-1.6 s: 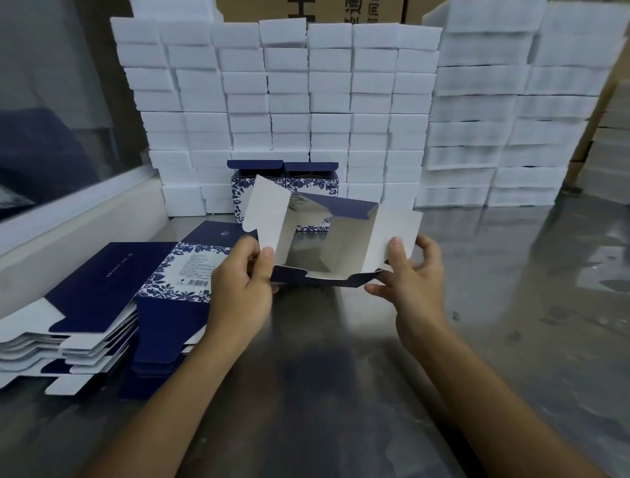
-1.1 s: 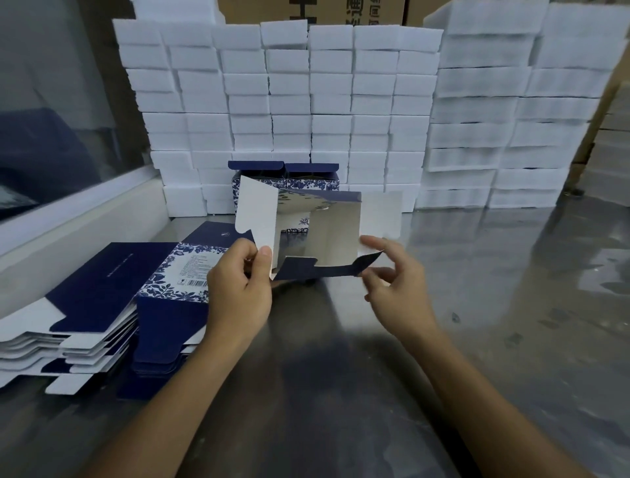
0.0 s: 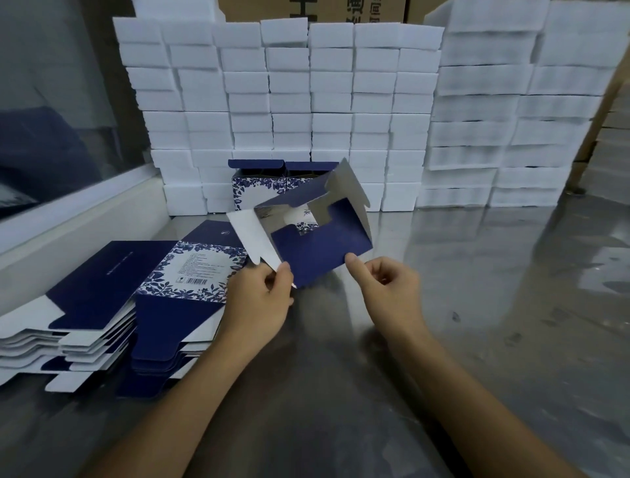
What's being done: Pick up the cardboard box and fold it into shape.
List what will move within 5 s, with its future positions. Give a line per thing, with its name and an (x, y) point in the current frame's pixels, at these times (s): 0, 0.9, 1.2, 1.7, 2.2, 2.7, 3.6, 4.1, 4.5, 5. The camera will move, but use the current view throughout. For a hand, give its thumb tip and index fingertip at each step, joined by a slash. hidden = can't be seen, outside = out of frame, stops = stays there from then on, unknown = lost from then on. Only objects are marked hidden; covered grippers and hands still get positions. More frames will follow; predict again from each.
navy floral cardboard box: (309, 229) (315, 236) (316, 236) (316, 244) (308, 250) (318, 259) (311, 258) (311, 256) (325, 256) (324, 266)
left hand: (283, 260)/(283, 295) (300, 280)/(305, 296) (298, 282)/(304, 302) (291, 278)/(273, 242) (295, 251)/(286, 238) (296, 242)/(285, 247) (293, 244)/(280, 249) (291, 245)/(280, 249) (286, 248)/(289, 239) (296, 258)/(278, 273)
right hand: (348, 254)/(361, 284) (351, 253)/(345, 287) (353, 252)/(348, 285) (360, 266)/(371, 299) (357, 250)/(351, 261) (357, 254)/(356, 253) (343, 280)/(348, 284) (337, 279)/(349, 252) (368, 236)/(364, 248) (380, 231)/(378, 261)

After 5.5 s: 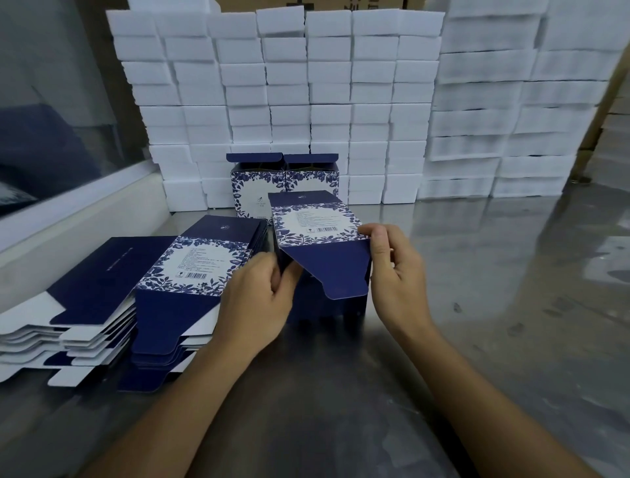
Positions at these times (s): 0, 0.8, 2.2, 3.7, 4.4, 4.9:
navy floral cardboard box: (320, 256) (326, 251) (326, 255) (316, 259) (314, 232) (312, 252)
left hand: (298, 262)/(273, 287) (305, 294)/(281, 315) (307, 258)/(297, 235) (305, 276)/(272, 238) (279, 257)/(275, 269) (268, 260)/(277, 266)
right hand: (379, 227)/(357, 231) (379, 229)/(363, 224) (341, 246)/(346, 237) (329, 272)/(354, 229) (361, 247)/(364, 232) (342, 270)/(351, 253)

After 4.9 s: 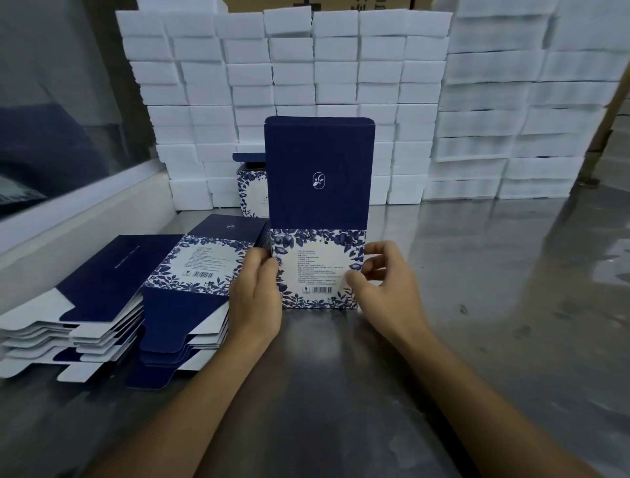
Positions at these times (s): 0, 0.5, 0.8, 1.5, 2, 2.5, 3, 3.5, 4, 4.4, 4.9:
navy floral cardboard box: (318, 251) (329, 253) (341, 252) (334, 240) (343, 246) (332, 243) (326, 240) (342, 246) (332, 244) (321, 245) (326, 243)
left hand: (274, 260)/(283, 265) (321, 280)/(273, 233) (337, 294)/(301, 263) (343, 304)/(281, 209) (339, 306)/(295, 214) (334, 306)/(298, 212) (349, 301)/(277, 210) (317, 253)/(301, 229) (271, 228)/(293, 245) (255, 218)/(280, 235) (283, 237)/(285, 262)
right hand: (348, 270)/(357, 254) (323, 263)/(381, 206) (380, 236)/(356, 244) (411, 223)/(397, 259) (394, 246)/(396, 278) (370, 246)/(368, 288) (358, 237)/(340, 261) (389, 211)/(354, 217) (404, 214)/(367, 226) (398, 221)/(367, 235) (396, 217)/(374, 229)

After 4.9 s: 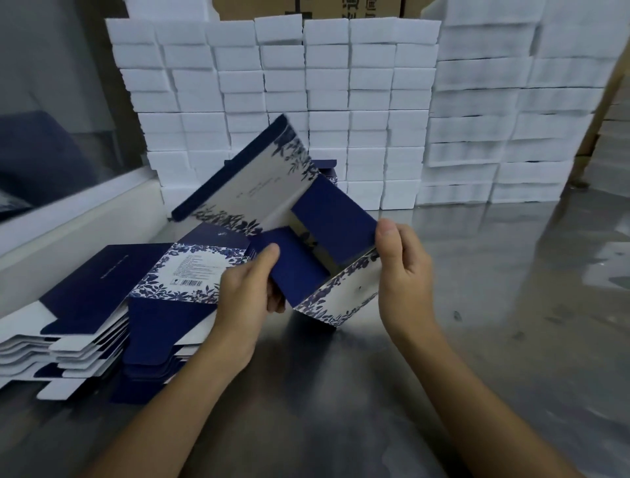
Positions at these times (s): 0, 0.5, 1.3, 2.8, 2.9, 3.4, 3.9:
navy floral cardboard box: (317, 251) (329, 247) (331, 266) (325, 273) (324, 273) (328, 270) (322, 271)
left hand: (274, 245)/(276, 271) (314, 266)/(304, 283) (267, 251)/(284, 254) (283, 253)/(289, 233) (285, 253)/(289, 235) (288, 255)/(290, 240) (299, 255)/(292, 239)
right hand: (386, 225)/(365, 237) (395, 218)/(377, 229) (383, 226)/(362, 238) (380, 251)/(352, 235) (378, 258)/(350, 234) (311, 254)/(298, 250) (332, 248)/(333, 240)

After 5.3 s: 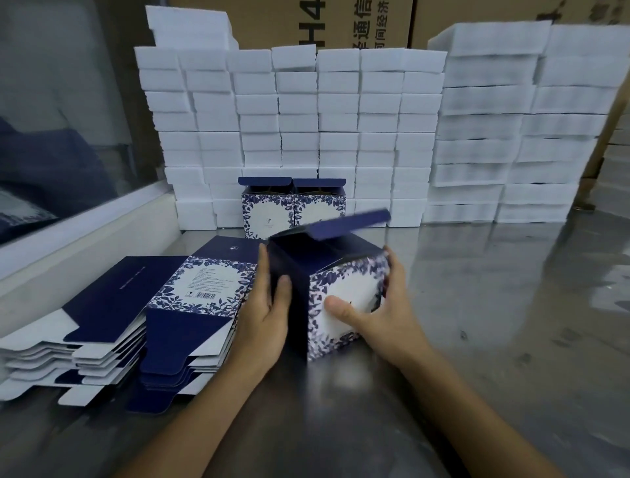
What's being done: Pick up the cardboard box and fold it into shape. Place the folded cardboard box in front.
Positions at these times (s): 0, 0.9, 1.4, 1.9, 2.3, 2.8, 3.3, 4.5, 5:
navy floral cardboard box: (328, 288) (331, 289) (341, 288) (349, 294) (340, 298) (344, 297) (365, 269) (353, 211) (359, 210)
left hand: (287, 272)/(266, 238) (309, 274)/(285, 236) (309, 276)/(308, 248) (309, 270)/(313, 259) (312, 273)/(312, 255) (321, 283)/(313, 246) (289, 284)/(285, 278) (272, 297)/(249, 276) (267, 297)/(248, 279)
right hand: (325, 307)/(369, 253) (369, 256)/(363, 229) (362, 265)/(356, 252) (329, 272)/(324, 262) (350, 266)/(350, 257) (381, 270)/(372, 251) (356, 275)/(361, 234) (341, 230)/(354, 189) (328, 272)/(334, 271)

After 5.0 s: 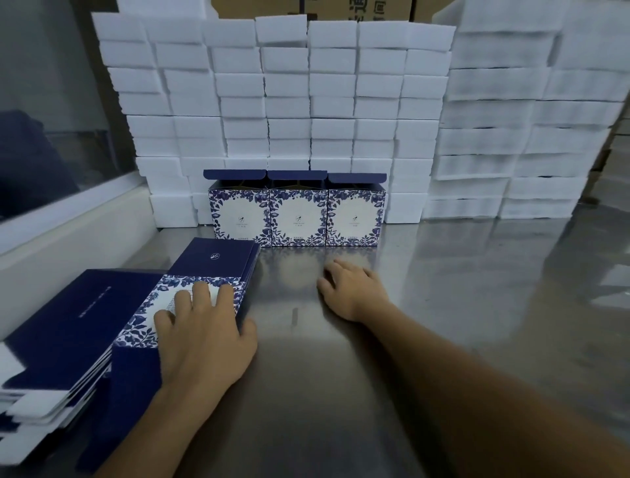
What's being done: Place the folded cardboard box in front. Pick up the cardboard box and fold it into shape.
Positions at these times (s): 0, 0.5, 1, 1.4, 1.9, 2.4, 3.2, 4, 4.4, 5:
navy floral cardboard box: (131, 327) (120, 331) (126, 331) (117, 323) (56, 277) (258, 269) (335, 321) (316, 283) (327, 296) (370, 316)
left hand: (251, 311)/(229, 289) (228, 307)/(181, 291) (218, 302)/(193, 293) (194, 314)/(212, 314) (166, 299)/(197, 284) (323, 318)/(316, 362) (261, 299)/(242, 273) (300, 302)/(323, 316) (290, 278)/(334, 271) (353, 377)/(320, 274)
right hand: (321, 277)/(328, 275) (355, 313)/(351, 317) (364, 305)/(359, 313) (351, 308)/(347, 325) (304, 310)/(296, 323) (330, 286)/(305, 289) (401, 297)/(394, 289) (359, 275)/(358, 235) (357, 265)/(341, 245) (449, 255)/(429, 271)

